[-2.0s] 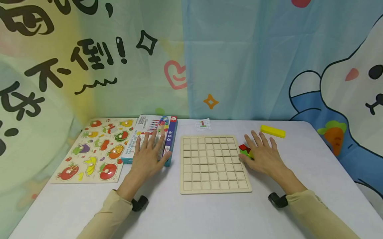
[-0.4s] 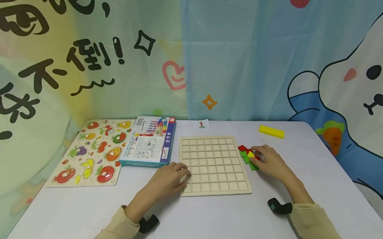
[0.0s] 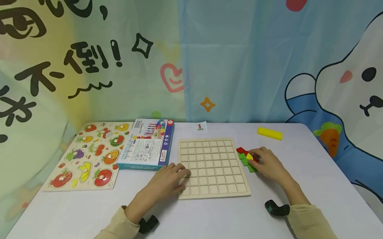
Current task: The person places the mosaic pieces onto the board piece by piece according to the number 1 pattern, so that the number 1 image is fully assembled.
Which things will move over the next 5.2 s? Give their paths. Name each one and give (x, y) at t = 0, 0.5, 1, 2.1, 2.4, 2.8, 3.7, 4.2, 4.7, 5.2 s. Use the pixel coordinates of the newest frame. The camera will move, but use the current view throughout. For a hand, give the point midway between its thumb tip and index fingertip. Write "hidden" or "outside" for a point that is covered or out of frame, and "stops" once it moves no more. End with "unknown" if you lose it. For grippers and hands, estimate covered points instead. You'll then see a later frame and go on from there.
yellow mosaic piece: (250, 157) (251, 156) (249, 153) (221, 147) (213, 149) (203, 149) (199, 152) stops
right hand: (251, 156) (253, 156) (252, 152) (225, 145) (217, 146) (207, 147) (203, 149) (205, 150) (220, 147) (243, 146)

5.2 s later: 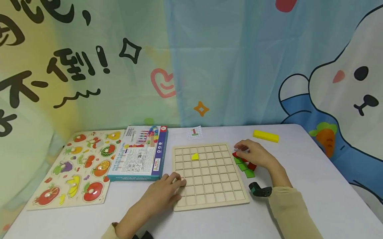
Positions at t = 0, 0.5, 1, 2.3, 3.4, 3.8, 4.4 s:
red square tile: (235, 155) (237, 153) (236, 151) (212, 155) (202, 156) stops
right hand: (239, 150) (239, 153) (239, 150) (216, 154) (208, 156) (208, 156) (228, 152)

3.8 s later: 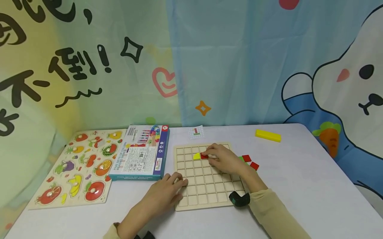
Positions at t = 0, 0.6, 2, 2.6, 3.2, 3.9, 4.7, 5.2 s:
red square tile: (246, 158) hidden (247, 158) (241, 151) (234, 151) (221, 155) (211, 160) (207, 162)
right hand: (210, 155) (229, 152) (250, 156) (246, 153) (237, 151) (226, 153) (216, 158) (212, 158)

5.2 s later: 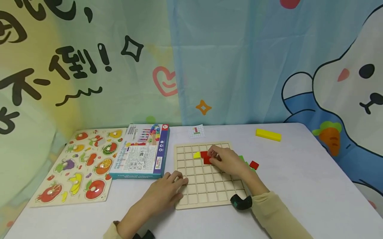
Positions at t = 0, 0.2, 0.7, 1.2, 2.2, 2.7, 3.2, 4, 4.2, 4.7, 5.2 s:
red square tile: (254, 165) (254, 165) (254, 165) (254, 165) (254, 165) (254, 165) (253, 164) (251, 160) (251, 159) (246, 155) (237, 156)
right hand: (213, 157) (212, 158) (211, 158) (211, 158) (238, 153) (249, 157) (255, 159) (255, 161) (255, 160) (251, 156) (243, 157)

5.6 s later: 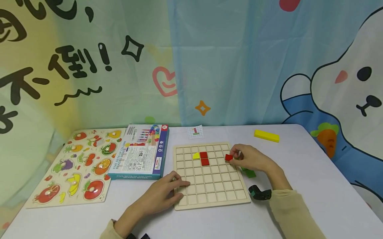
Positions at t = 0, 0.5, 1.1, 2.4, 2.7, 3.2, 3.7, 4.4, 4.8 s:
red square tile: (229, 157) (220, 160) (211, 167) (206, 170) stops
right hand: (235, 159) (225, 161) (217, 167) (214, 168) (218, 164) (230, 158) (241, 156) (242, 158) (244, 157)

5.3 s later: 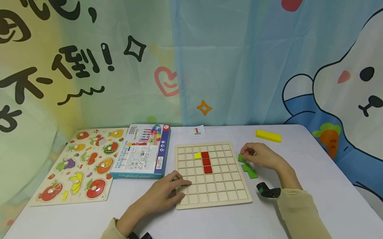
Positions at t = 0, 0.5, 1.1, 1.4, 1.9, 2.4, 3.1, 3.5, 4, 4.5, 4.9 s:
green square tile: (241, 158) (235, 157) (224, 159) (217, 164) (207, 171) (201, 177) stops
right hand: (246, 155) (239, 155) (227, 155) (222, 161) (212, 168) (207, 173) (206, 174) (206, 175) (215, 166) (232, 160) (242, 160)

